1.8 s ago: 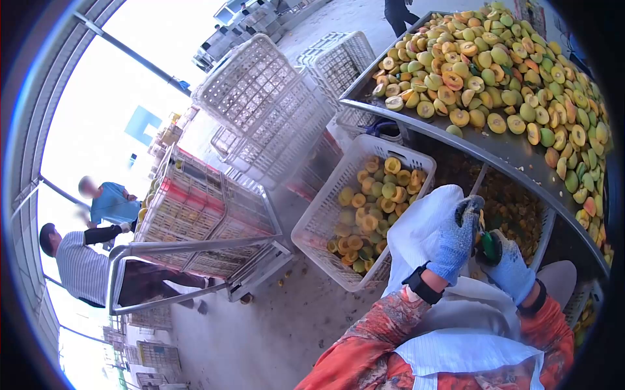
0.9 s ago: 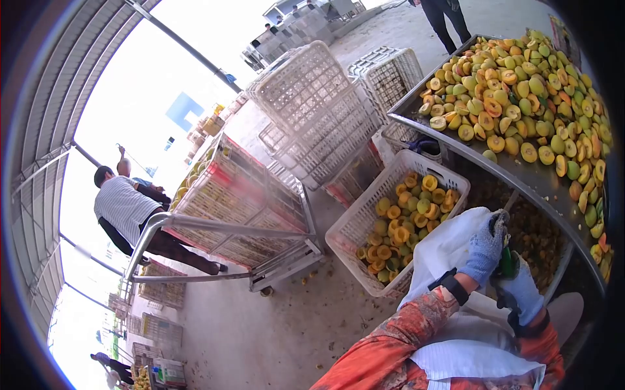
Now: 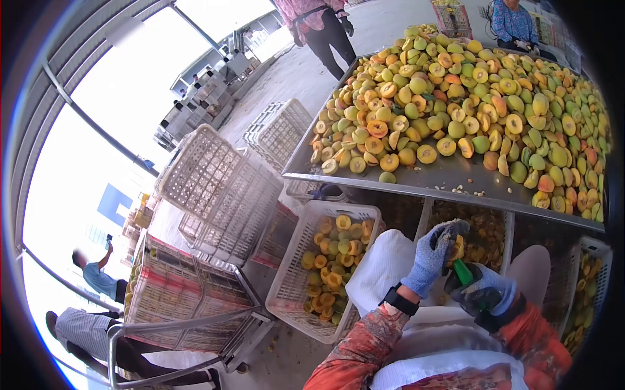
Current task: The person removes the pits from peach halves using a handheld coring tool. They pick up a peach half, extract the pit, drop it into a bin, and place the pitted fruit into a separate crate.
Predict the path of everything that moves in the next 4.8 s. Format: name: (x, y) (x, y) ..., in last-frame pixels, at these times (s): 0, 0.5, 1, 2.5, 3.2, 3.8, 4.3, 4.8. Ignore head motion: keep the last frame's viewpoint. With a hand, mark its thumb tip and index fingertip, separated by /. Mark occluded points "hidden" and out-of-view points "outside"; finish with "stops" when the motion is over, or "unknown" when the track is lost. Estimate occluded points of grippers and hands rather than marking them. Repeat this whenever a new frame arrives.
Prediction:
green-handled coring tool: (462, 272) (486, 237) hidden (471, 223) (461, 263) (457, 274) (488, 231) (475, 242)
yellow peach half: (456, 248) (449, 216) (451, 228) hidden hidden hidden hidden hidden
yellow peach half: (426, 153) (426, 153) (426, 153) (448, 210) (454, 243) (454, 253) (450, 222) (462, 225)
left hand: (457, 234)/(459, 224) (444, 194)/(452, 194) (444, 211)/(452, 209) (444, 189)/(454, 184) (456, 223)/(460, 216) (458, 236)/(461, 227) (462, 212)/(460, 198) (469, 229)/(467, 216)
right hand: (458, 291)/(451, 280) (487, 248)/(493, 228) (462, 259)/(462, 240) (468, 233)/(478, 229) (460, 266)/(447, 282) (452, 293)/(453, 282) (481, 245)/(470, 244) (469, 253)/(479, 239)

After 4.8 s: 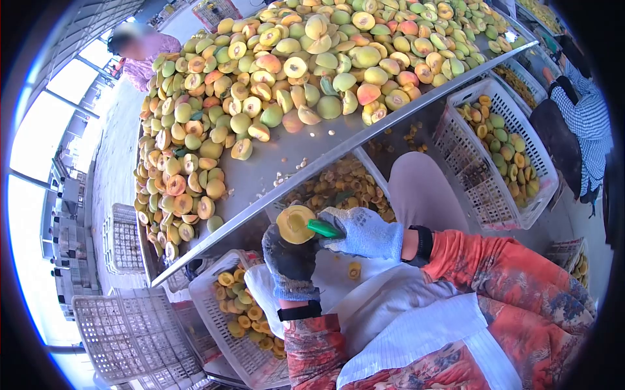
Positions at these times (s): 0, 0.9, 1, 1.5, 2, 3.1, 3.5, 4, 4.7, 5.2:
green-handled coring tool: (323, 228) (305, 269) (307, 279) (318, 225) (311, 215) (312, 301) (327, 272) (332, 267) (343, 236) (335, 182)
yellow peach half: (296, 224) (280, 267) (279, 267) hidden hidden hidden hidden hidden hidden hidden
small green peach half: (215, 223) (215, 223) (215, 223) (215, 223) (202, 228) (285, 284) (300, 260) (302, 252) (316, 220) (275, 205)
left hand: (302, 227)/(293, 212) (249, 258)/(273, 231) (248, 259)/(272, 234) (202, 248)/(193, 247) (193, 226)/(195, 210) (263, 284)/(266, 262) (279, 253)/(274, 239) (285, 244)/(285, 232) (309, 198)/(317, 195) (271, 192)/(278, 179)
right hand: (325, 244)/(325, 220) (328, 278)/(312, 258) (326, 286)/(312, 267) (321, 239)/(319, 215) (319, 229)/(311, 205) (318, 302)/(320, 316) (332, 294)/(319, 261) (343, 284)/(329, 266) (354, 259)/(334, 254) (335, 199)/(334, 179)

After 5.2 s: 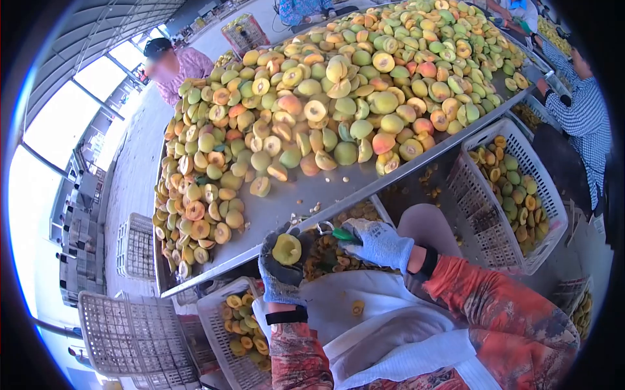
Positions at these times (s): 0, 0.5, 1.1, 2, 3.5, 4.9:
green-handled coring tool: (342, 234) (311, 281) (340, 256) (303, 289) (307, 311) (285, 314)
small green peach half: (286, 250) (287, 266) hidden hidden hidden hidden
yellow-green peach half: (260, 186) (260, 186) (260, 186) (280, 289) (273, 311) (266, 311)
left hand: (283, 238)/(290, 225) (265, 254)/(280, 239) (240, 205)/(236, 202) (257, 280)/(270, 260) (255, 302)/(248, 286) (248, 307)/(243, 286)
right hand: (340, 250)/(342, 231) (318, 283)/(308, 267) (340, 265)/(336, 243) (309, 303)/(311, 279) (317, 325)/(304, 296) (309, 328)/(289, 301)

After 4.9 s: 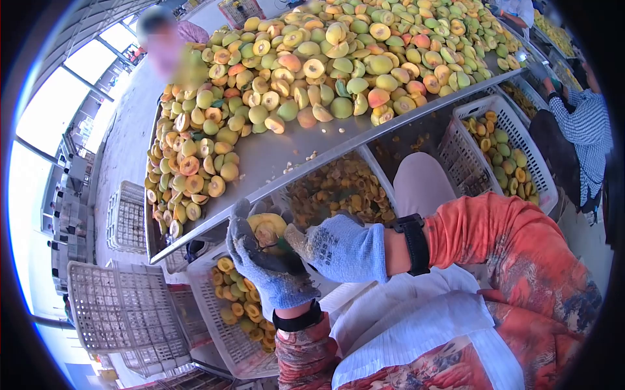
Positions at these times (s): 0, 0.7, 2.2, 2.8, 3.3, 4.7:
green-handled coring tool: (285, 244) (292, 229) (291, 252) (307, 226) (315, 197) (324, 200)
yellow-green peach half: (267, 231) (276, 222) (279, 231) (250, 205) (295, 211) hidden
left hand: (248, 225)/(242, 207) (259, 198)/(261, 186) (256, 208)/(269, 206) (227, 192)/(246, 180) (291, 203)/(299, 196) (206, 198)/(202, 201)
right hand: (310, 260)/(290, 228) (311, 247)/(300, 222) (303, 279)/(291, 262) (303, 247)/(306, 232) (312, 210)/(309, 198) (330, 211)/(323, 187)

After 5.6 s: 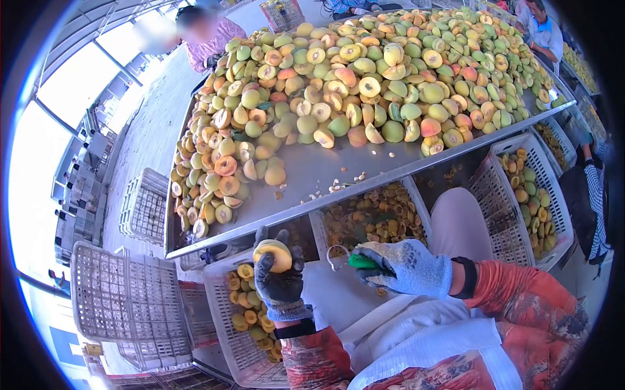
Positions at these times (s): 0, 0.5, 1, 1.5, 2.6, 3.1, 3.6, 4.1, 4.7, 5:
green-handled coring tool: (362, 261) (348, 285) (356, 292) (346, 296) (358, 297) (368, 276) (386, 251) (389, 213) (351, 239) (341, 262)
orange-yellow peach half: (272, 255) (324, 287) (332, 298) (328, 297) (339, 272) (357, 247) (372, 222) (323, 225) (337, 225) (310, 236)
left hand: (258, 256)/(262, 232) (297, 270)/(323, 261) (317, 285)/(329, 270) (316, 288)/(314, 274) (337, 268)/(328, 249) (352, 234)/(348, 219) (352, 206)/(358, 199) (302, 214)/(318, 202) (312, 214)/(324, 205) (286, 225)/(299, 214)
right hand: (369, 277)/(362, 249) (358, 303)/(354, 270) (365, 310)/(365, 282) (352, 312)/(351, 305) (366, 324)/(351, 302) (372, 308)/(359, 290) (383, 253)/(378, 261) (393, 226)/(391, 216) (370, 246)/(363, 230) (348, 271)/(346, 253)

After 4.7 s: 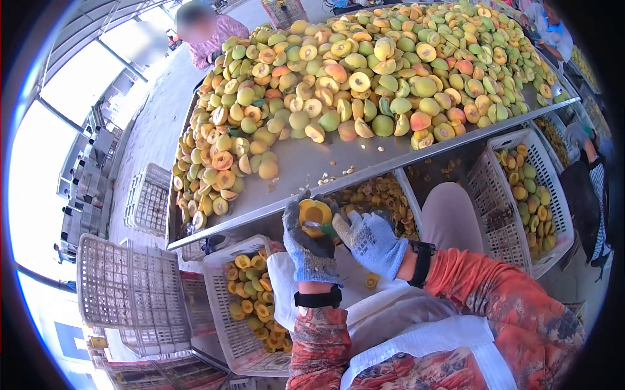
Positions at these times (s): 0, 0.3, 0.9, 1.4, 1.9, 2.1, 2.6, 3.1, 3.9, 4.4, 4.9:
green-handled coring tool: (330, 230) (320, 252) (370, 205) (323, 224) (338, 253) (353, 264) (376, 231) (328, 88) (258, 70) (288, 120) (326, 167)
orange-yellow peach half: (314, 216) (290, 226) hidden hidden hidden hidden hidden hidden hidden hidden hidden
orange-yellow peach half: (268, 169) (268, 169) (280, 189) (299, 218) (319, 236) (329, 226) (265, 300) hidden hidden hidden hidden
orange-yellow peach half: hidden hidden hidden hidden hidden hidden hidden hidden hidden (305, 170) (311, 193)
left hand: (290, 205)/(303, 197) (266, 215)/(280, 205) (272, 165)/(262, 161) (279, 202)/(296, 194) (298, 222)/(311, 210) (307, 210)/(317, 203) (251, 282)/(249, 273) (228, 146)/(214, 142) (245, 94)/(244, 86) (275, 145)/(267, 127) (292, 190)/(273, 164)
right hand: (348, 238)/(342, 222) (327, 261)/(327, 244) (371, 213)/(369, 195) (329, 237)/(336, 222) (341, 265)/(342, 257) (356, 255)/(349, 267) (371, 245)/(380, 230) (328, 97)/(327, 86) (260, 75)/(263, 73) (291, 125)/(294, 117) (309, 175)/(305, 169)

